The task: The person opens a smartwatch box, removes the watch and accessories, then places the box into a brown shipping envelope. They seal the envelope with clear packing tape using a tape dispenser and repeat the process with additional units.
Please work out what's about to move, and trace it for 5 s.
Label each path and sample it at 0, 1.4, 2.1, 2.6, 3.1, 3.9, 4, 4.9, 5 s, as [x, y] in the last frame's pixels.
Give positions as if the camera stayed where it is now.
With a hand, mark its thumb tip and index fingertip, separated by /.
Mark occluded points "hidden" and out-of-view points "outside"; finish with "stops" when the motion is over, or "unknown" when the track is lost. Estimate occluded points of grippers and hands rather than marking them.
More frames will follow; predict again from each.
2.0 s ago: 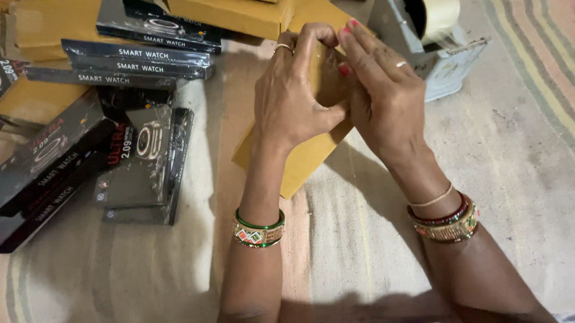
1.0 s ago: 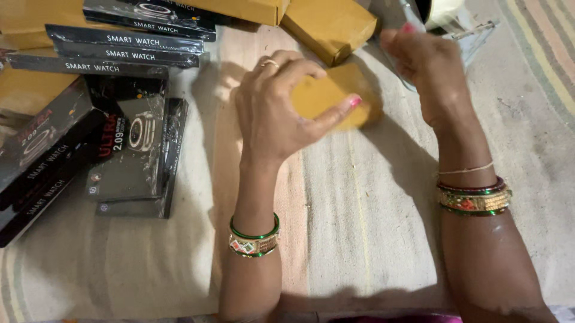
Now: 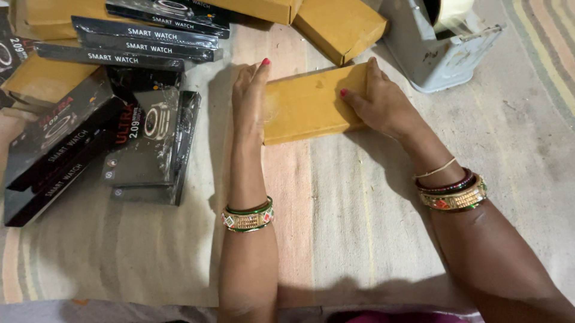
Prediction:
brown cardboard mailer box: [316, 105] [314, 93] [314, 119] [442, 17] hidden hidden hidden hidden hidden
brown cardboard mailer box: [340, 26] [340, 26] [340, 26] [340, 26] [340, 26] [315, 25] [324, 22] [307, 133] [307, 133]
black smartwatch box with white back: [146, 48] [146, 48] [146, 48] [146, 48] [146, 48] [146, 48] [146, 48] [143, 58] [159, 57]
left hand: [267, 63]/[264, 73] [234, 57]/[244, 56] [263, 68]/[264, 73] [234, 58]/[238, 59] [253, 64]/[258, 66] [260, 68]/[265, 68] [256, 68]/[259, 68] [196, 55]/[212, 72] [196, 58]/[216, 73]
right hand: [339, 89]/[376, 52] [359, 117]/[346, 79] [338, 154]/[340, 76] [409, 72]/outside unknown

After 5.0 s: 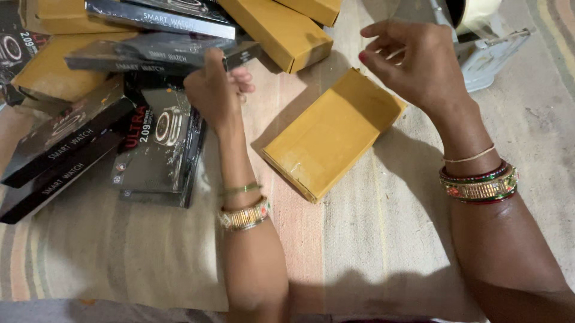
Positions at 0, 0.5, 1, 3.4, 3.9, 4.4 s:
brown cardboard mailer box: [332, 133] [332, 133] [348, 134] [296, 141] [300, 144] [301, 145]
black smartwatch box with white back: [180, 51] [245, 61] [416, 29] hidden hidden [426, 71]
left hand: [218, 53]/[236, 68] [293, 68]/[304, 86] [356, 190]/[326, 90] [378, 159]/[368, 109] [364, 128]/[355, 115] [380, 140]/[347, 105]
right hand: [359, 60]/[363, 31] [312, 100]/[304, 50] outside/[510, 18] unknown

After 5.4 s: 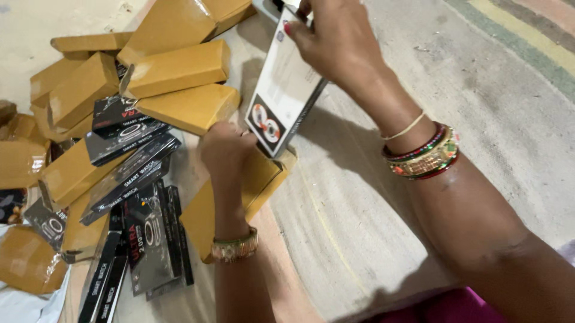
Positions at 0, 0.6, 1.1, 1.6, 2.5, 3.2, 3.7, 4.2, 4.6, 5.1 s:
brown cardboard mailer box: [235, 196] [234, 198] [233, 200] [231, 201] [230, 190] [221, 195] [227, 179] [215, 189] [214, 176] [202, 171]
black smartwatch box with white back: [287, 83] [295, 87] [287, 95] [276, 110] [256, 135] [247, 142] [246, 129] [235, 143] [231, 130] [206, 125]
left hand: [250, 131]/[242, 141] [237, 125]/[233, 136] [236, 128]/[238, 147] [234, 128]/[235, 146] [262, 190]/[219, 119] [253, 186]/[208, 119] [258, 178]/[207, 116] [248, 184]/[200, 125] [248, 176]/[184, 121] [250, 161]/[182, 128]
right hand: [289, 28]/[301, 17] [293, 31]/[303, 29] [287, 34]/[301, 36] unknown

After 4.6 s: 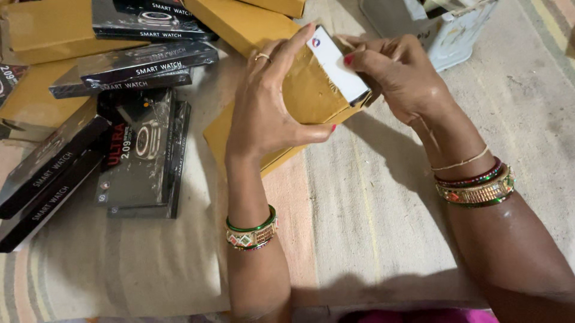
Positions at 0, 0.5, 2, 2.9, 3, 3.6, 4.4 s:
brown cardboard mailer box: [286, 109] [295, 95] [261, 149] [289, 60] [300, 26] [297, 36] [324, 34]
black smartwatch box with white back: [337, 66] [336, 43] [311, 117] hidden hidden [371, 40] outside
left hand: [328, 126]/[309, 25] [348, 109]/[327, 27] [317, 139]/[301, 94] [258, 60]/[196, 3] [286, 12]/outside [193, 42]/[212, 17] [222, 43]/[231, 52]
right hand: [349, 57]/[342, 63] [355, 54]/[360, 57] [321, 99]/[316, 99] [339, 53]/[330, 58] [347, 48]/[337, 53] [377, 33]/[371, 17] [391, 31]/outside

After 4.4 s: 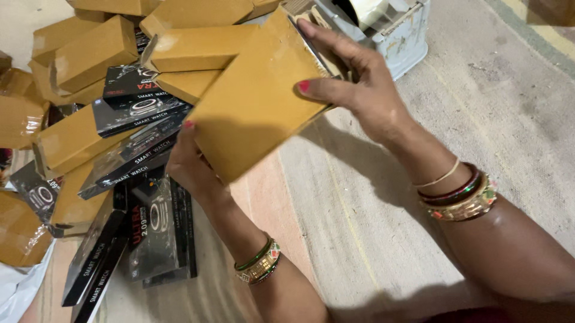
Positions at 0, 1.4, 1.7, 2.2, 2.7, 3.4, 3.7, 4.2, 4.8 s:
brown cardboard mailer box: [262, 97] [255, 143] [251, 143] [253, 145] [252, 148] [253, 150] [253, 144] stops
black smartwatch box with white back: [314, 49] hidden [250, 104] hidden hidden hidden hidden hidden hidden
left hand: [189, 125]/[202, 126] [246, 99]/[226, 74] [238, 104]/[221, 78] [242, 110]/[197, 79] [247, 107]/[205, 70] [256, 98]/[239, 86] [249, 94]/[229, 86] [249, 91]/[227, 85] [246, 91]/[223, 84]
right hand: [301, 93]/[297, 30] [285, 102]/[259, 71] [282, 101]/[259, 72] [286, 105]/[261, 84] [280, 123]/[265, 96] [286, 101]/[274, 86] [376, 3]/outside outside [404, 19]/[414, 19]

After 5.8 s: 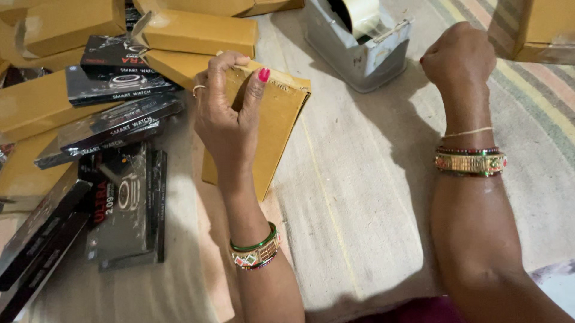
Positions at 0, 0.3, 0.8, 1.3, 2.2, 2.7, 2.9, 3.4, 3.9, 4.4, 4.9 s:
brown cardboard mailer box: [255, 128] [262, 130] [259, 133] [258, 131] [254, 134] [261, 123] [248, 93] [300, 140] [296, 140] [297, 144] [286, 135]
left hand: [265, 75]/[243, 64] [281, 79]/[259, 65] [267, 71]/[262, 64] [257, 72]/[256, 62] [249, 80]/[254, 64] [257, 106]/[222, 87] [255, 110]/[225, 100] [256, 107]/[246, 113] [270, 112]/[267, 124] [230, 118]/[224, 123] [175, 141]/[198, 134]
right hand: [430, 49]/[434, 50] [396, 25]/[396, 26] [296, 86]/[298, 82] [296, 78]/[350, 25] [277, 94]/[272, 73] [295, 83]/[293, 53] [310, 77]/[306, 51] [310, 90]/[318, 76] [298, 106]/[309, 82] [313, 97]/[337, 77] [364, 39]/[339, 55]

